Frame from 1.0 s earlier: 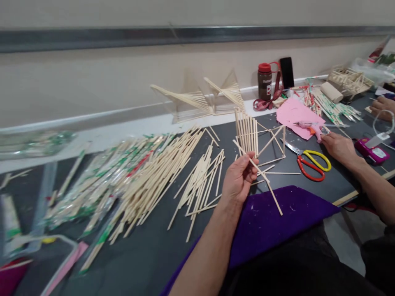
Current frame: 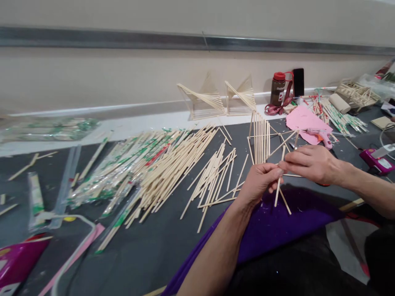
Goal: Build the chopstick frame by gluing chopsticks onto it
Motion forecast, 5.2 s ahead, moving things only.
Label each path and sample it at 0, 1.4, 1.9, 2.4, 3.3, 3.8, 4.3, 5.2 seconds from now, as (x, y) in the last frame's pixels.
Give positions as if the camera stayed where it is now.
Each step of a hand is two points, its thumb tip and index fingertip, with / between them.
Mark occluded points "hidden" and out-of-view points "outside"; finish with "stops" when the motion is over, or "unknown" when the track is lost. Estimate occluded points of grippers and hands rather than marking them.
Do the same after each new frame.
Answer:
wooden chopstick: (280, 176) (271, 141) stops
left hand: (288, 169)/(283, 180) (265, 155)/(266, 152) (266, 158)/(270, 152) (266, 158)/(270, 153) (267, 158)/(271, 154) stops
right hand: (289, 167)/(284, 168) (272, 128)/(279, 131) (271, 128)/(278, 131) (273, 128)/(278, 131) (274, 127)/(277, 132) (274, 128)/(277, 132) (275, 128)/(275, 132) (272, 129)/(269, 134)

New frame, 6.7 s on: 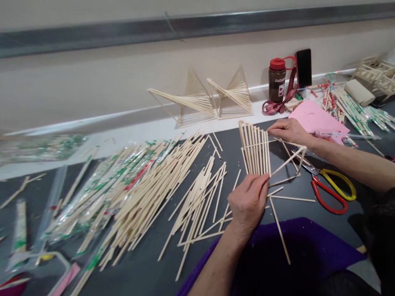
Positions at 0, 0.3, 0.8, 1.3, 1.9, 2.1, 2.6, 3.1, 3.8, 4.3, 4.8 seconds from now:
partly built chopstick frame: (264, 152) (264, 152) (264, 152) (264, 152) (264, 152) (264, 152) (264, 152) (264, 152) (264, 152) (264, 152) (271, 157)
left hand: (267, 180)/(269, 176) (267, 180)/(269, 176) (267, 180)/(269, 176) (267, 180)/(270, 176) (268, 180)/(270, 176) (268, 180)/(270, 176) (270, 181)/(272, 177) (268, 180)/(270, 177) (248, 170)/(247, 163) (256, 171)/(249, 160) (256, 169)/(253, 160)
right hand: (270, 133)/(267, 136) (270, 133)/(269, 137) (269, 133)/(270, 137) (269, 133)/(270, 137) (269, 133)/(270, 137) (269, 133)/(270, 136) (270, 134)/(270, 137) (272, 130)/(272, 134) (309, 183)/(304, 185) (288, 185)/(287, 180) (275, 180)/(277, 167)

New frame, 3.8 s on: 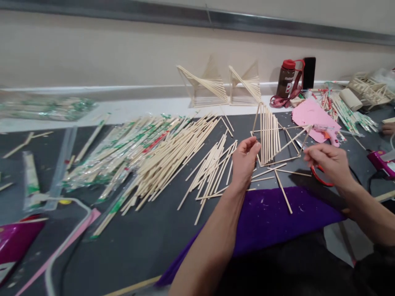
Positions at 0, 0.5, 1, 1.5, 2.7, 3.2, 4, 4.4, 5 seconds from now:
bunch of loose chopsticks: (212, 167) (212, 167) (212, 167) (212, 167) (212, 167) (212, 167) (212, 167) (215, 167) (189, 158)
left hand: (259, 144)/(257, 139) (266, 145)/(258, 137) (265, 144)/(261, 138) (265, 145)/(262, 140) (261, 147)/(260, 142) (262, 154)/(267, 151) (251, 164)/(248, 159) (249, 174)/(246, 173) (199, 172)/(200, 170)
right hand: (309, 151)/(304, 153) (291, 157)/(289, 156) (279, 154)/(280, 146) (280, 153)/(279, 147) (312, 147)/(310, 147) (299, 148)/(295, 145) (293, 153)/(289, 149) (295, 152)/(292, 146) (296, 153)/(293, 145)

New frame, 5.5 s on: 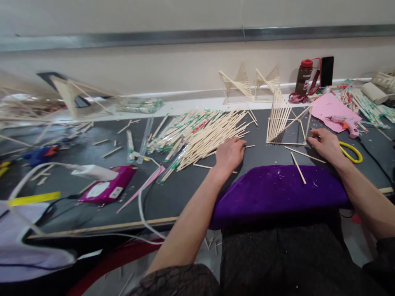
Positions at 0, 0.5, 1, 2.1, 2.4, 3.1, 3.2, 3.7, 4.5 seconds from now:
wooden chopstick: (298, 168) (298, 168) (298, 168) (298, 168) (298, 168) (298, 168) (298, 168) (293, 167) (264, 143)
wooden chopstick: hidden hidden hidden (237, 149) (242, 146) (245, 142) stops
left hand: (243, 147)/(245, 144) (261, 141)/(261, 142) (242, 124)/(244, 124) (224, 156)/(224, 157) (237, 151)/(235, 152) (240, 146)/(238, 148) (240, 146)/(238, 147) (238, 147)/(237, 148) (245, 143)/(245, 142)
right hand: (310, 139)/(308, 134) (306, 140)/(306, 140) (309, 140)/(306, 139) (305, 153)/(304, 156) (301, 154)/(298, 156) (299, 155)/(298, 157) (299, 155)/(297, 156) (289, 160)/(284, 163) (258, 151)/(268, 157)

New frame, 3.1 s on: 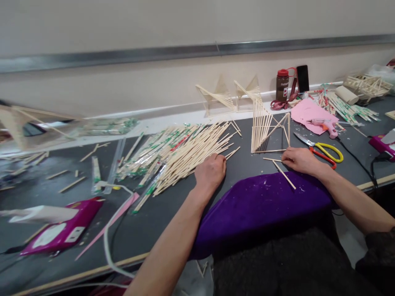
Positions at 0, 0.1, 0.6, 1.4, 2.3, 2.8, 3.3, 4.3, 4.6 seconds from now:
wooden chopstick: (284, 174) (284, 174) (279, 175) (244, 157) (235, 152) (236, 150) (236, 157) (233, 158) (233, 158)
wooden chopstick: (276, 160) (276, 160) (276, 160) (276, 160) (276, 160) (276, 160) (276, 160) (273, 160) (262, 148)
wooden chopstick: (230, 155) (230, 154) (227, 156) (227, 155) (234, 151) (235, 149) (231, 147) (227, 151) (244, 139)
left hand: (224, 160)/(223, 162) (224, 159)/(223, 161) (222, 161)/(222, 161) (227, 157)/(228, 155) (239, 163)/(235, 161) (239, 162)/(240, 160) (238, 160)/(240, 158) (233, 156)/(231, 157) (252, 149)/(252, 148)
right hand: (285, 160)/(284, 163) (285, 161)/(283, 162) (275, 168)/(271, 171) (239, 164)/(251, 169) (240, 166)/(242, 174) (241, 166)/(244, 174) (240, 166)/(246, 175) (287, 159)/(285, 162) (269, 152)/(269, 153)

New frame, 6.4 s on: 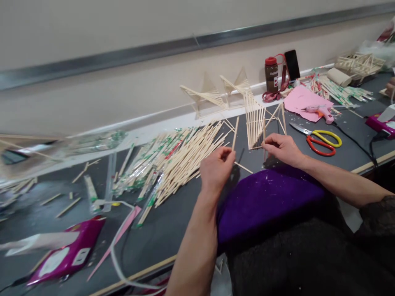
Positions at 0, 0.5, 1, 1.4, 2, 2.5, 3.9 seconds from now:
wooden chopstick: (264, 141) (279, 100) (268, 89) (266, 92) (261, 110) (261, 113) (261, 121)
wooden chopstick: (235, 136) (220, 162) stops
left hand: (234, 154)/(234, 155) (269, 143)/(272, 147) (275, 133)/(276, 140) (263, 126)/(269, 136) (256, 133)/(268, 132) (257, 128)/(268, 129) (261, 123)/(270, 131)
right hand: (262, 146)/(264, 150) (273, 113)/(274, 112) (267, 75)/(270, 73) (263, 69)/(266, 74) (263, 96)/(263, 96) (263, 99)/(264, 100) (266, 111)/(262, 114)

